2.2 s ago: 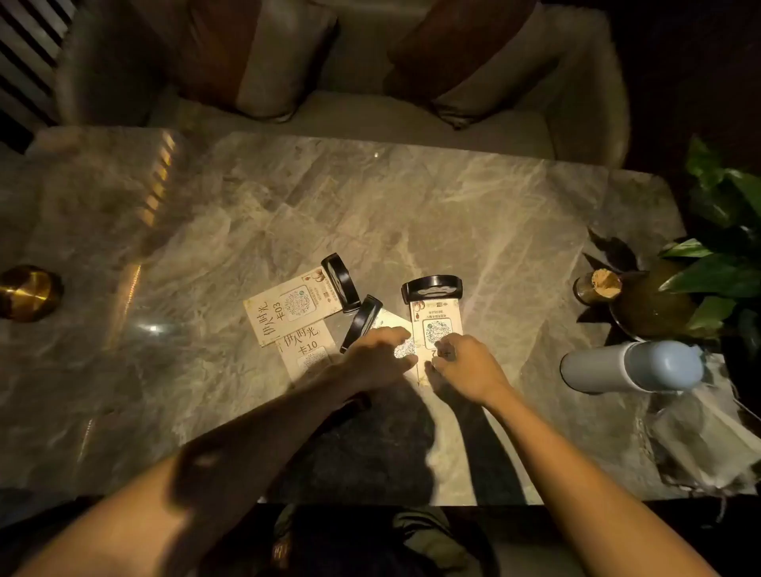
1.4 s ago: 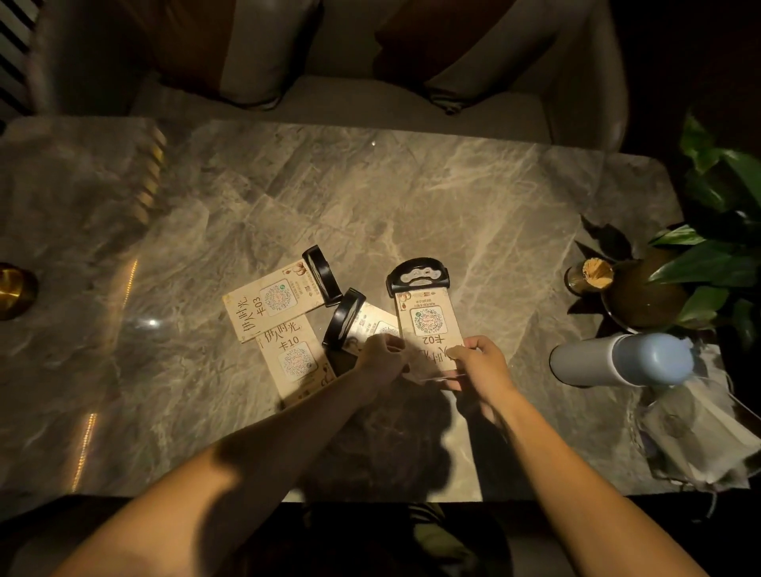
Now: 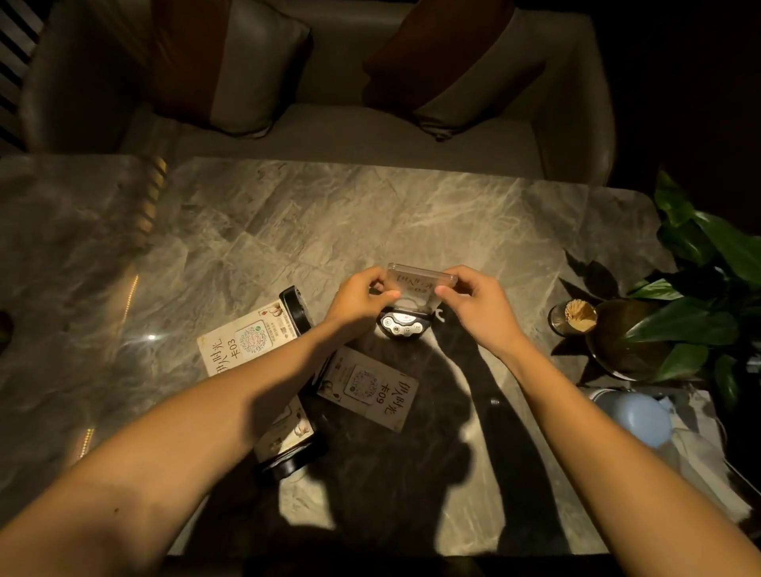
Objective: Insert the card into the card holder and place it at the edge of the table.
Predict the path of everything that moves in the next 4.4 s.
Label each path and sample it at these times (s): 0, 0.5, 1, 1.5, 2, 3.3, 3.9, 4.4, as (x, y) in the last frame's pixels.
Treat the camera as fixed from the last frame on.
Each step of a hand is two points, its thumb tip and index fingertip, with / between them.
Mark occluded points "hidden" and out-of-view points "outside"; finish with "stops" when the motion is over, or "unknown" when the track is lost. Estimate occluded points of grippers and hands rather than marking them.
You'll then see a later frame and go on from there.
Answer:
card holder with black base, card 09: (365, 387) (365, 387) (369, 388) (363, 399) (413, 382) (396, 382) stops
card holder with black base, card 03: (253, 335) (253, 335) (253, 335) (253, 335) (253, 335) (228, 329) (234, 333) (258, 276)
left hand: (397, 293)/(394, 293) (382, 350)/(377, 338) (372, 373)/(384, 360) (371, 376)/(382, 371) (400, 359)/(398, 358) (234, 349)/(215, 303) (220, 348)/(209, 318) (237, 290)/(226, 283)
right hand: (441, 289)/(435, 286) (434, 338)/(436, 325) (384, 435)/(384, 426) (392, 424)/(388, 419) (456, 382)/(457, 378) (236, 334)/(232, 292) (258, 325)/(251, 309) (301, 287)/(294, 273)

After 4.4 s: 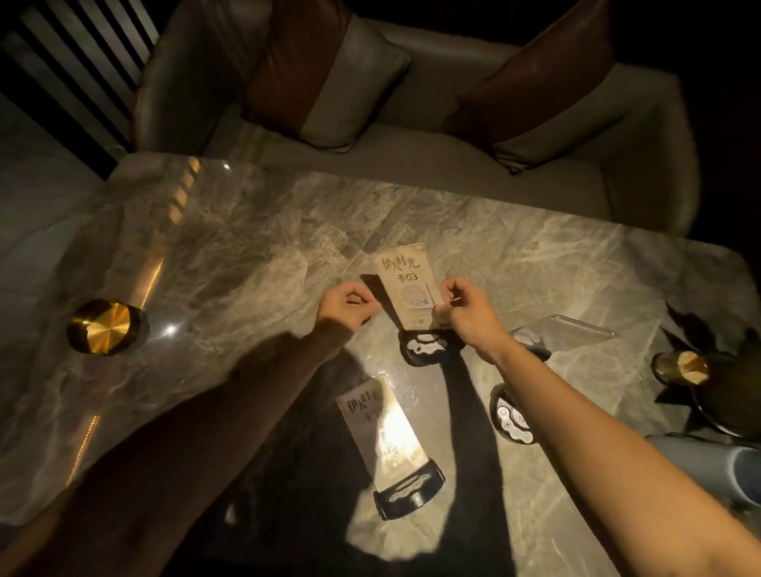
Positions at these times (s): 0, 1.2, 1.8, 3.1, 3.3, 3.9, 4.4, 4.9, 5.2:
card holder with black base, card 02: (559, 337) (559, 337) (559, 337) (559, 337) (559, 337) (559, 337) (553, 345) (535, 347) (533, 341)
card holder with black base, card 09: (523, 416) (523, 416) (523, 416) (523, 416) (523, 416) (523, 416) (559, 424) (563, 421) (587, 416)
card holder with black base, card 03: (414, 302) (455, 353) stops
card holder with black base, card 10: (389, 446) (389, 446) (390, 442) (400, 391) (403, 397) (408, 402) stops
left hand: (377, 311)/(371, 303) (403, 361)/(387, 357) (363, 428)/(354, 427) (393, 386)/(386, 376) (422, 396)/(416, 379) (608, 375)/(606, 316) (581, 362)/(599, 318) (575, 337)/(580, 327) (570, 339)/(579, 314)
right hand: (445, 316)/(445, 302) (457, 388)/(460, 380) (403, 435)/(408, 416) (444, 395)/(439, 392) (451, 400)/(443, 398) (603, 388)/(622, 350) (597, 428)/(590, 403) (614, 422)/(599, 408) (631, 414)/(620, 407)

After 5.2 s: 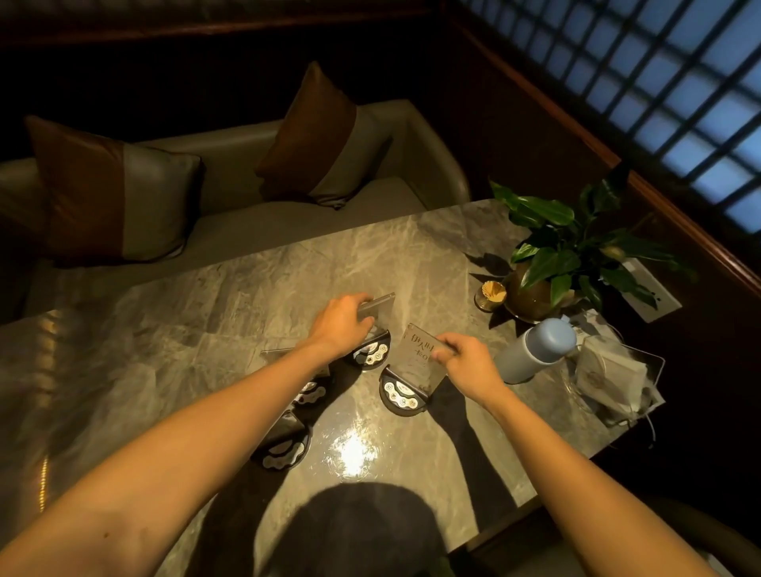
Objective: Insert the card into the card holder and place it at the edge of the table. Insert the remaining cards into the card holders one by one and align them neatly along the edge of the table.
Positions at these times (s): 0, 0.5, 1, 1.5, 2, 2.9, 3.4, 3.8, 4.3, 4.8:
card holder with black base, card 02: (376, 333) (365, 346) (365, 346) (365, 346) (365, 346) (365, 346) (365, 346) (365, 346) (365, 346) (366, 336)
card holder with black base, card 09: (414, 369) (423, 311) (449, 201) (487, 148) (490, 179) (487, 194) (487, 194) (500, 182) stops
left hand: (372, 319)/(373, 298) (405, 309)/(411, 294) (433, 201)/(439, 190) (485, 141)/(483, 137) (481, 174)/(478, 173) (481, 189)/(486, 186) (488, 187)/(472, 181) (480, 161)/(459, 164) (400, 212)/(363, 195) (362, 339)/(351, 311)
right hand: (436, 350)/(427, 348) (451, 275)/(445, 271) (476, 172)/(472, 165) (517, 127)/(513, 125) (515, 156)/(509, 150) (512, 173)/(506, 169) (511, 183)/(507, 176) (509, 158)/(506, 157) (411, 225)/(405, 168) (388, 319)/(379, 279)

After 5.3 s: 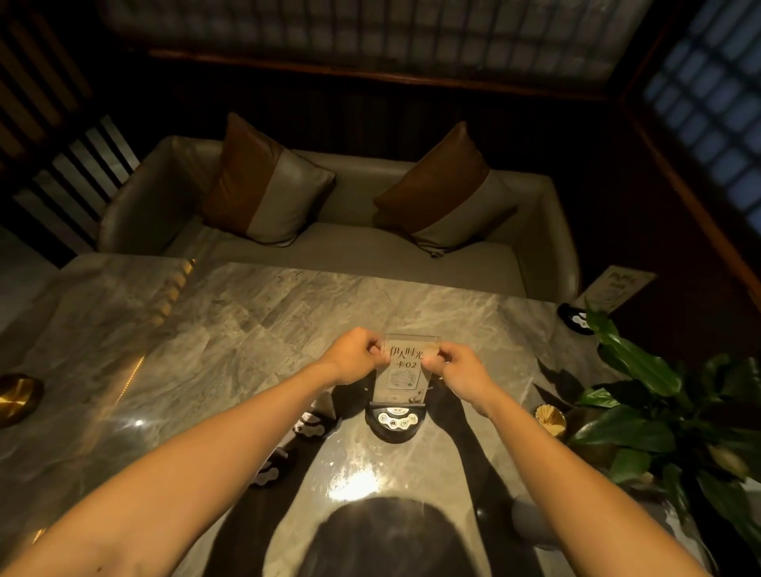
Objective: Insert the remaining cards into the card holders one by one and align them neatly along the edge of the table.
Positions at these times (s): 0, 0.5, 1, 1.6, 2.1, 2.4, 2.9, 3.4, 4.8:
card holder with black base, card 02: (402, 383) (468, 308) (531, 281) (550, 286) (555, 285) (554, 287) (558, 287) (560, 285) (554, 290)
left hand: (385, 355)/(374, 357) (460, 278)/(462, 279) (525, 257)/(522, 259) (544, 269)/(542, 268) (550, 270)/(549, 268) (549, 271)/(549, 270) (551, 273)/(549, 272) (549, 268)/(544, 265) (307, 389)/(305, 351)
right hand: (429, 358)/(423, 355) (503, 286)/(501, 286) (564, 260)/(565, 261) (581, 265)/(578, 268) (588, 266)/(584, 269) (586, 269)/(581, 270) (590, 270)/(584, 270) (592, 271)/(583, 255) (312, 409)/(329, 360)

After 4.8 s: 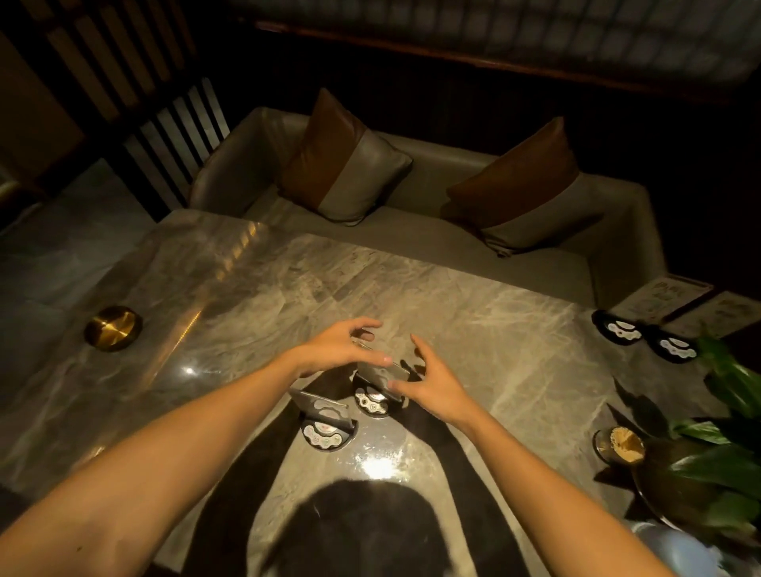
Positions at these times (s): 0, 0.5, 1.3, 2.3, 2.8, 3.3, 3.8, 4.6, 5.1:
card holder with black base, card 03: (379, 383) (395, 375) (535, 315) (597, 288) (594, 290) stops
left hand: (389, 366)/(384, 329) (379, 351)/(378, 352) (520, 294)/(526, 287) (585, 276)/(589, 269) (585, 277)/(588, 271) (578, 281)/(578, 275) (584, 272)/(571, 262) (400, 327)/(388, 308) (320, 421)/(321, 381)
right hand: (389, 386)/(406, 341) (417, 363)/(410, 355) (562, 298)/(562, 289) (633, 271)/(631, 269) (635, 272)/(630, 271) (631, 274)/(627, 274) (625, 275)/(625, 253) (408, 358)/(423, 300) (334, 432)/(331, 399)

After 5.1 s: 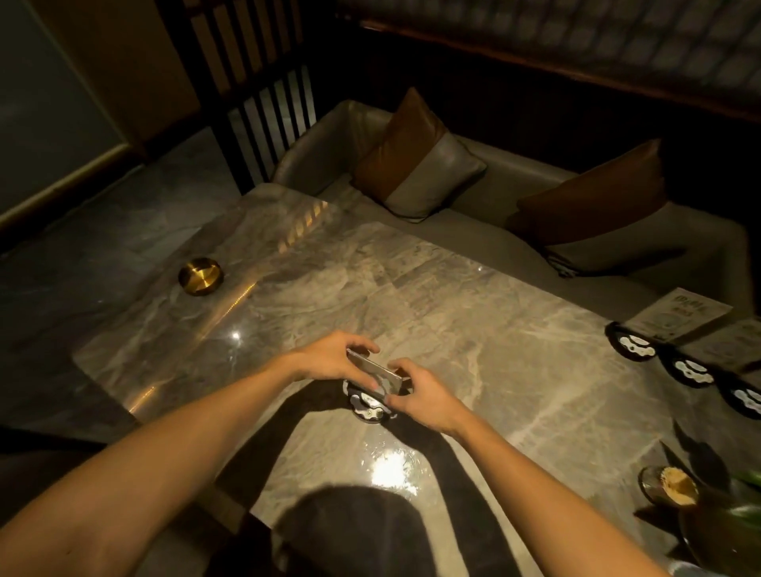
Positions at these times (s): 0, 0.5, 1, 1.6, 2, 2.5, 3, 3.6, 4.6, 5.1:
card holder with black base, card 02: (717, 352) (717, 352) (717, 352) (717, 352) (717, 352) (717, 352) (739, 353) (740, 353) (746, 355) (747, 356)
card holder with black base, card 09: (747, 394) (747, 394) (747, 394) (747, 394) (747, 394) (747, 394) outside stops
card holder with black base, card 10: (375, 384) (417, 375) (558, 316) (605, 298) (608, 296) (614, 290) stops
left hand: (376, 387)/(378, 353) (416, 347)/(418, 344) (558, 292)/(566, 292) (607, 279)/(607, 279) (617, 278)/(609, 270) outside outside outside outside outside
right hand: (385, 401)/(385, 371) (455, 358)/(446, 351) (597, 303)/(597, 305) (651, 288)/(639, 287) (655, 286)/(645, 279) outside outside outside outside outside

